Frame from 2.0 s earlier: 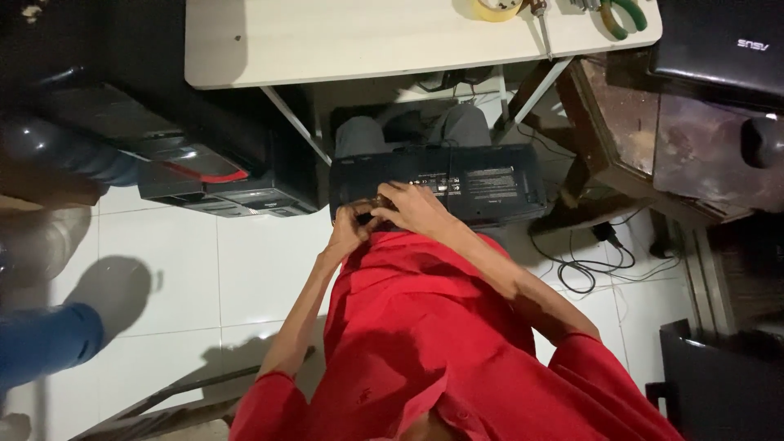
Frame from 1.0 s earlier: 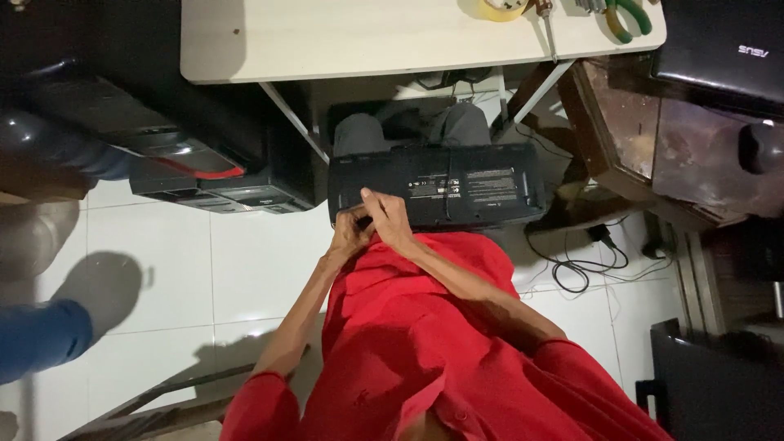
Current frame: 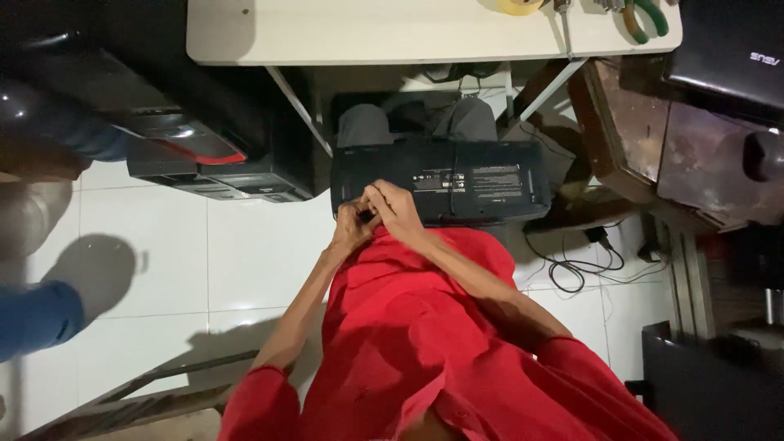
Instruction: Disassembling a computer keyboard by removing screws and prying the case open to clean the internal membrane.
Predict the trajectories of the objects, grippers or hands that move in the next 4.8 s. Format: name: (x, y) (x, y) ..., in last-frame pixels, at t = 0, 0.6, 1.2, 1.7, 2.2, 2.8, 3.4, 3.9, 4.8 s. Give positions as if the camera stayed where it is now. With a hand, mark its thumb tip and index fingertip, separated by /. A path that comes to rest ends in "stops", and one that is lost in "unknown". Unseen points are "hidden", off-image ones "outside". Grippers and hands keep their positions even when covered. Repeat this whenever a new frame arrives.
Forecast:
left hand: (381, 215)/(372, 223) (395, 212)/(388, 214) (387, 213)/(379, 216) (387, 214)/(381, 219) (384, 210)/(383, 212) (385, 214)/(385, 210) (389, 215)/(385, 215) stops

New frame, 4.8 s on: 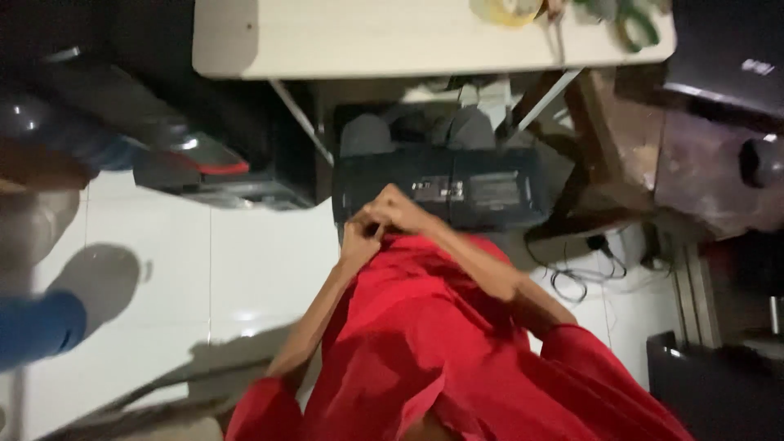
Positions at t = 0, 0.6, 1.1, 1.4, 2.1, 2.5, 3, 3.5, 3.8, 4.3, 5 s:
right hand: (362, 211)/(386, 224) (364, 196)/(385, 222) (367, 198)/(368, 220) (367, 200)/(385, 225) (374, 196)/(372, 216) (361, 208)/(390, 218) (368, 198)/(385, 223) (362, 203)/(373, 193) (372, 218)/(384, 216) (372, 215)/(383, 217) (368, 208)/(379, 215)

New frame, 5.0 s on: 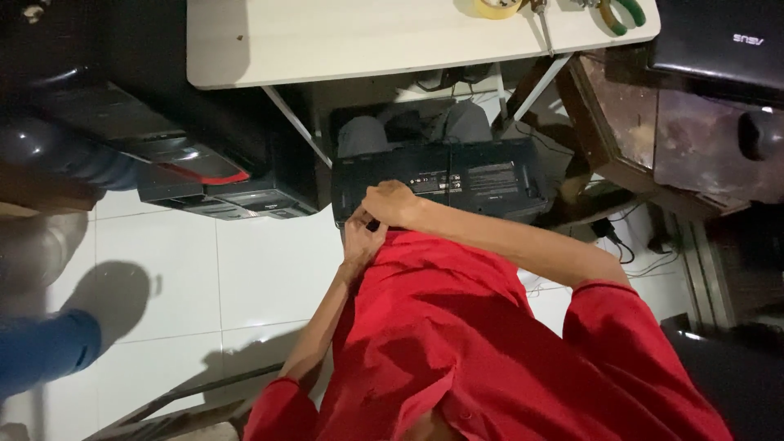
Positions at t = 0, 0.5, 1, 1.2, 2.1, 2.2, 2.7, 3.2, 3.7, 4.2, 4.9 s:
right hand: (367, 208)/(378, 214) (366, 213)/(379, 215) (372, 208)/(383, 212) (369, 215)/(376, 213) (378, 211)/(380, 211) (379, 210)/(383, 212) (374, 205)/(373, 205) (370, 206)/(378, 211) (375, 202)/(375, 203) (382, 205)/(379, 202) (383, 199)/(379, 196)

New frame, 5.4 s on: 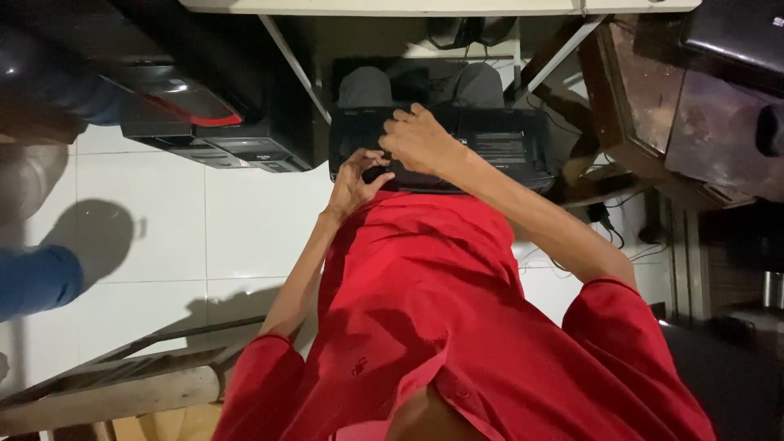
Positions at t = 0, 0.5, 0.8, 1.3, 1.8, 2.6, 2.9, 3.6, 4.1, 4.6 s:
small thin screwdriver: (388, 147) (393, 139) (399, 137) (451, 147) (476, 135) (524, 148) (521, 154) (490, 159) (487, 154) (483, 153)
left hand: (396, 174)/(388, 164) (394, 166)/(384, 161) (386, 159)/(382, 157) outside outside (451, 145)/(459, 140) (455, 152)/(461, 146) (483, 178)/(488, 174) (484, 174)/(479, 176) (478, 177)/(478, 175)
right hand: (395, 152)/(398, 147) (392, 144)/(398, 134) (396, 140)/(408, 134) (446, 146)/(453, 141) (486, 142)/(485, 137) (528, 151)/(525, 141) (520, 159)/(519, 150) (480, 170)/(490, 164) (478, 164)/(492, 164) (482, 173)/(482, 155)

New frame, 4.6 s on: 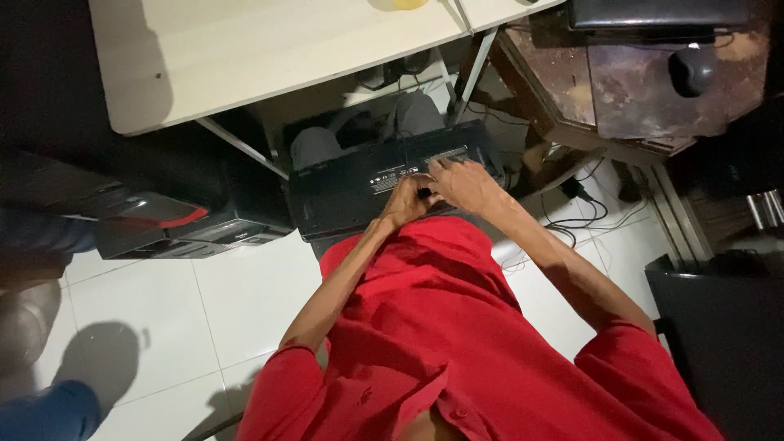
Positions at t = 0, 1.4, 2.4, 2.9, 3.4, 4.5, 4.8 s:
right hand: (439, 194)/(435, 176) (438, 168)/(440, 197) (432, 181)/(427, 169) (442, 176)/(436, 164) (434, 183)/(437, 172) (441, 184)/(440, 163) (440, 185)/(439, 169)

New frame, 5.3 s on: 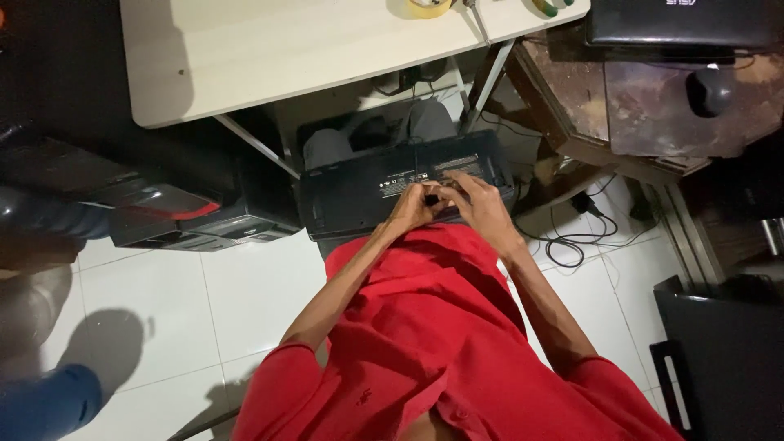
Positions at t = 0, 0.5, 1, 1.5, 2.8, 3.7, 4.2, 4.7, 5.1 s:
small thin screwdriver: (446, 181) (440, 187) (442, 191) (436, 194) (444, 189) (441, 184) (438, 186) (444, 191) (447, 195)
right hand: (442, 193)/(446, 178) (448, 175)/(441, 196) (450, 178)/(449, 205) (442, 181)/(450, 207) (454, 173)/(455, 203) (453, 182)/(443, 196) (438, 183)/(441, 191) (452, 183)/(441, 192) (456, 185)/(447, 198)

